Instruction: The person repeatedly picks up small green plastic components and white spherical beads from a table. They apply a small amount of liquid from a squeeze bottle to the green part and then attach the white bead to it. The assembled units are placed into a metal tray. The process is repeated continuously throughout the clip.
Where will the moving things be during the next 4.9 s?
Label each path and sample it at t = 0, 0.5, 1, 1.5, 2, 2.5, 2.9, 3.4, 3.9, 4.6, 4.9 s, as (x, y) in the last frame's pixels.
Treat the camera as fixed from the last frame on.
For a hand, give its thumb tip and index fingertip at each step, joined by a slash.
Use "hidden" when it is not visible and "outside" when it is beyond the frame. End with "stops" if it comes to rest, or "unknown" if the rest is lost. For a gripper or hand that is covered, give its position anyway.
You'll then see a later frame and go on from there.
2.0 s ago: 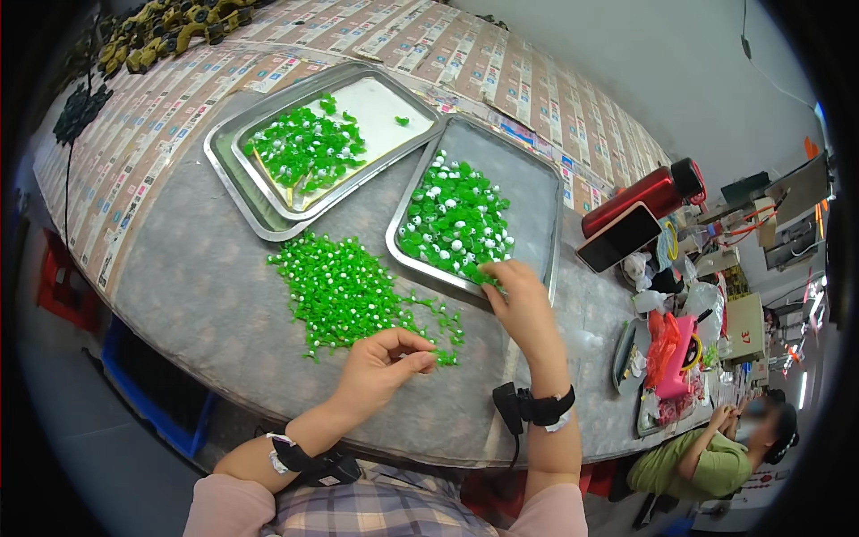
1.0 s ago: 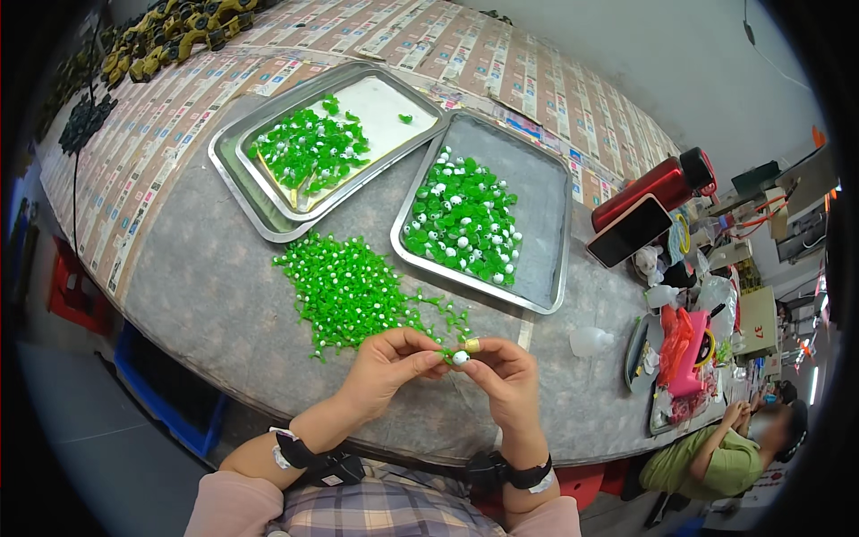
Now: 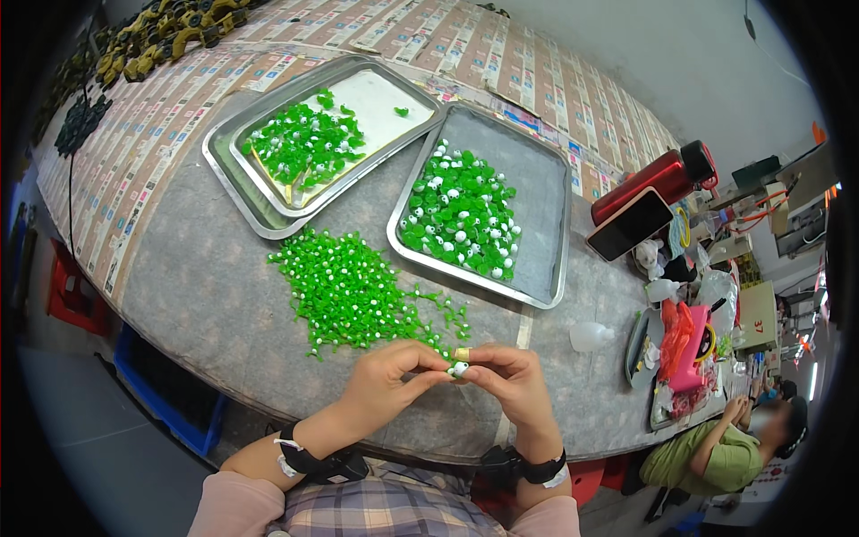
translucent squeeze bottle: (589, 337) (589, 337) (589, 337) (589, 337) (604, 334) (579, 378) (536, 386) (540, 382) (557, 388) (576, 375) (599, 327)
small green plastic stem: (450, 369) (419, 315) hidden hidden hidden hidden hidden hidden hidden hidden hidden
white bead with green piece: (459, 369) (427, 311) hidden hidden hidden hidden hidden hidden hidden hidden hidden
small green plastic stem: hidden hidden (479, 348) (463, 373) (448, 357) (448, 360) (446, 364) (448, 361) (446, 359) (446, 357) (441, 352)
left hand: (441, 375)/(441, 364) (410, 317)/(411, 315) (429, 337)/(437, 309) (448, 379)/(452, 366) (436, 353)/(442, 347) (438, 359)/(444, 355) (439, 360)/(441, 359) (437, 359)/(442, 359) (437, 362)/(441, 354) (438, 362)/(440, 353) (433, 354)/(434, 344)
right hand: (466, 370)/(460, 353) (493, 341)/(498, 324) (487, 350)/(487, 343) (488, 370)/(489, 367) (588, 333)/(606, 321) (583, 400)/(602, 355) (511, 405)/(553, 365) (519, 397)/(557, 360) (559, 405)/(572, 369) (578, 380)/(594, 352) (593, 328)/(607, 315)

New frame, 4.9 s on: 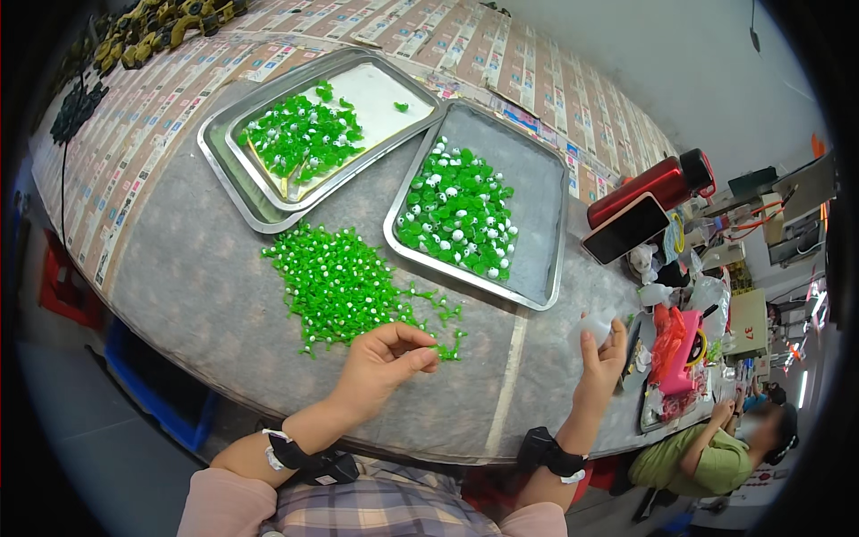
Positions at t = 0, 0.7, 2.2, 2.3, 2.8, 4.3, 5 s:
white bead with green piece: hidden (509, 268) (460, 361) (459, 362) (453, 368) hidden hidden
left hand: (429, 354)/(430, 344) (431, 353)/(435, 344) (434, 362)/(439, 354) (435, 362)/(439, 354) (436, 372)/(439, 365) (448, 370)/(454, 350) (432, 362)/(440, 355)
right hand: (589, 331)/(603, 318) (515, 277)/(518, 266) (463, 372)/(473, 352) (461, 372)/(469, 354) (462, 374)/(461, 359) (457, 371)/(460, 357) (566, 343)/(593, 324)

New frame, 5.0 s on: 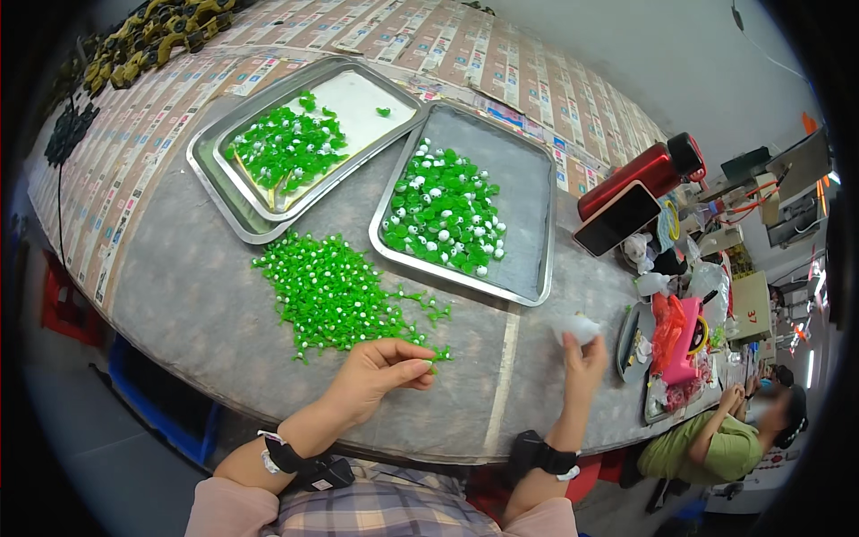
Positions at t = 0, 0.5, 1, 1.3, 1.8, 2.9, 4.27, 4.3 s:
translucent squeeze bottle: (577, 330) (556, 382) (511, 383) (525, 381) (539, 388) (581, 336) stops
right hand: (560, 337)/(586, 315) (557, 408)/(576, 360) (488, 406)/(534, 361) (511, 401)/(545, 361) (523, 411)/(557, 363) (578, 339)/(596, 322) (444, 377)/(447, 352) (444, 377)/(448, 352)

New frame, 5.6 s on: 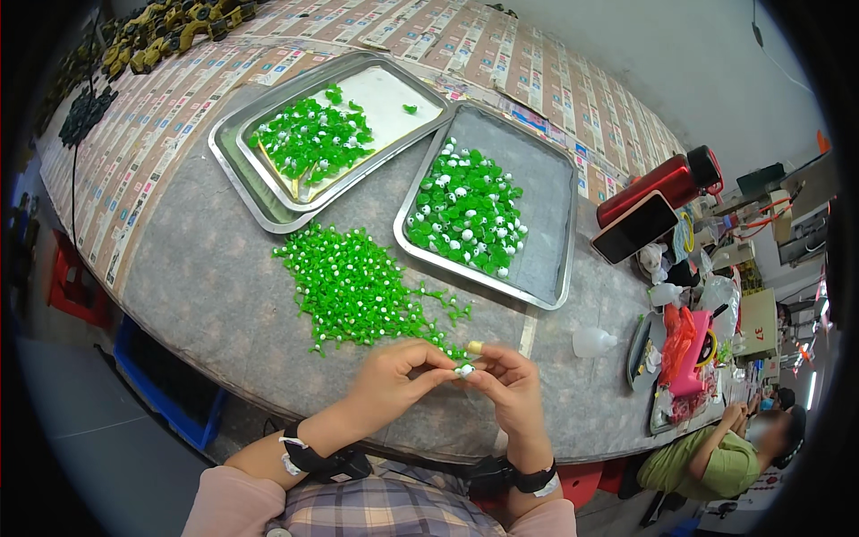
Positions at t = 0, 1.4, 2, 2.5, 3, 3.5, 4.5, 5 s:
translucent squeeze bottle: (592, 344) (592, 344) (605, 360) (546, 384) (525, 375) (538, 378) (614, 324) (597, 336)
small green plastic stem: hidden (458, 359) (447, 356) (442, 357) stops
left hand: (450, 374)/(447, 368) (443, 371)/(456, 356) (434, 356)/(442, 348) (433, 356)/(436, 355) unknown
right hand: (472, 372)/(470, 357) (570, 362)/(582, 352) (597, 383)/(613, 340) (522, 407)/(568, 363) (484, 391)/(540, 353) (513, 393)/(561, 354) (610, 325)/(627, 319) (601, 313)/(617, 306)

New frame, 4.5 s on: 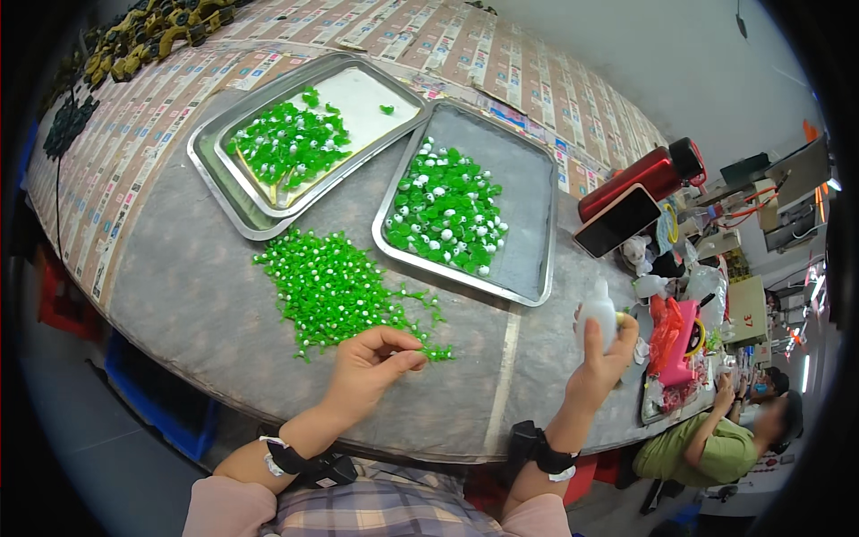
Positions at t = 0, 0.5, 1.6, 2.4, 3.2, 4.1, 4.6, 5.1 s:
translucent squeeze bottle: (597, 320) (580, 332) (580, 332) (580, 332) (580, 332) (580, 332) (582, 329) (578, 371)
small green plastic stem: (427, 354) (424, 355) (431, 361) (431, 358) (435, 377) hidden hidden hidden
small green plastic stem: hidden hidden hidden hidden hidden (444, 369) (431, 361) (424, 362)
left hand: (416, 356)/(414, 347) (413, 357)/(414, 348) (419, 363)/(424, 357) (419, 362)/(423, 354) (430, 382)/(427, 373) (434, 377)/(442, 362) (420, 361)/(427, 353) (415, 362)/(417, 357)
right hand: (594, 320)/(612, 313) (584, 309)/(601, 301) (444, 374)/(447, 352) (451, 368)/(454, 352) (448, 379)/(442, 365) (453, 377)/(463, 370) (571, 340)/(601, 323) (576, 396)/(603, 346)

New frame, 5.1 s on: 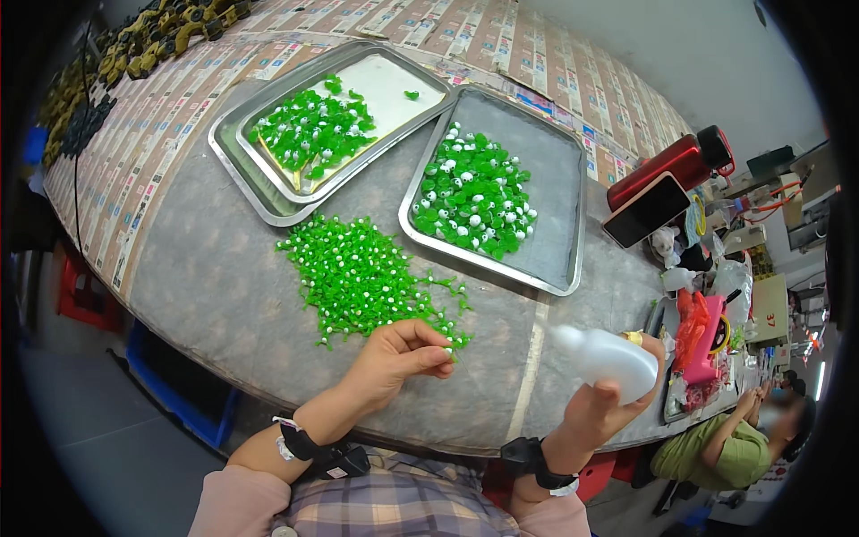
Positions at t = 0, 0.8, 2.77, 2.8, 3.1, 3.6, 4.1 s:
translucent squeeze bottle: (609, 362) (532, 374) (599, 338) stops
right hand: (606, 389)/(633, 338) (485, 388)/(548, 345) (617, 336)/(641, 321) (626, 335)/(655, 321) (530, 246)/(540, 227) (480, 355)/(483, 335) (462, 363)/(463, 343)

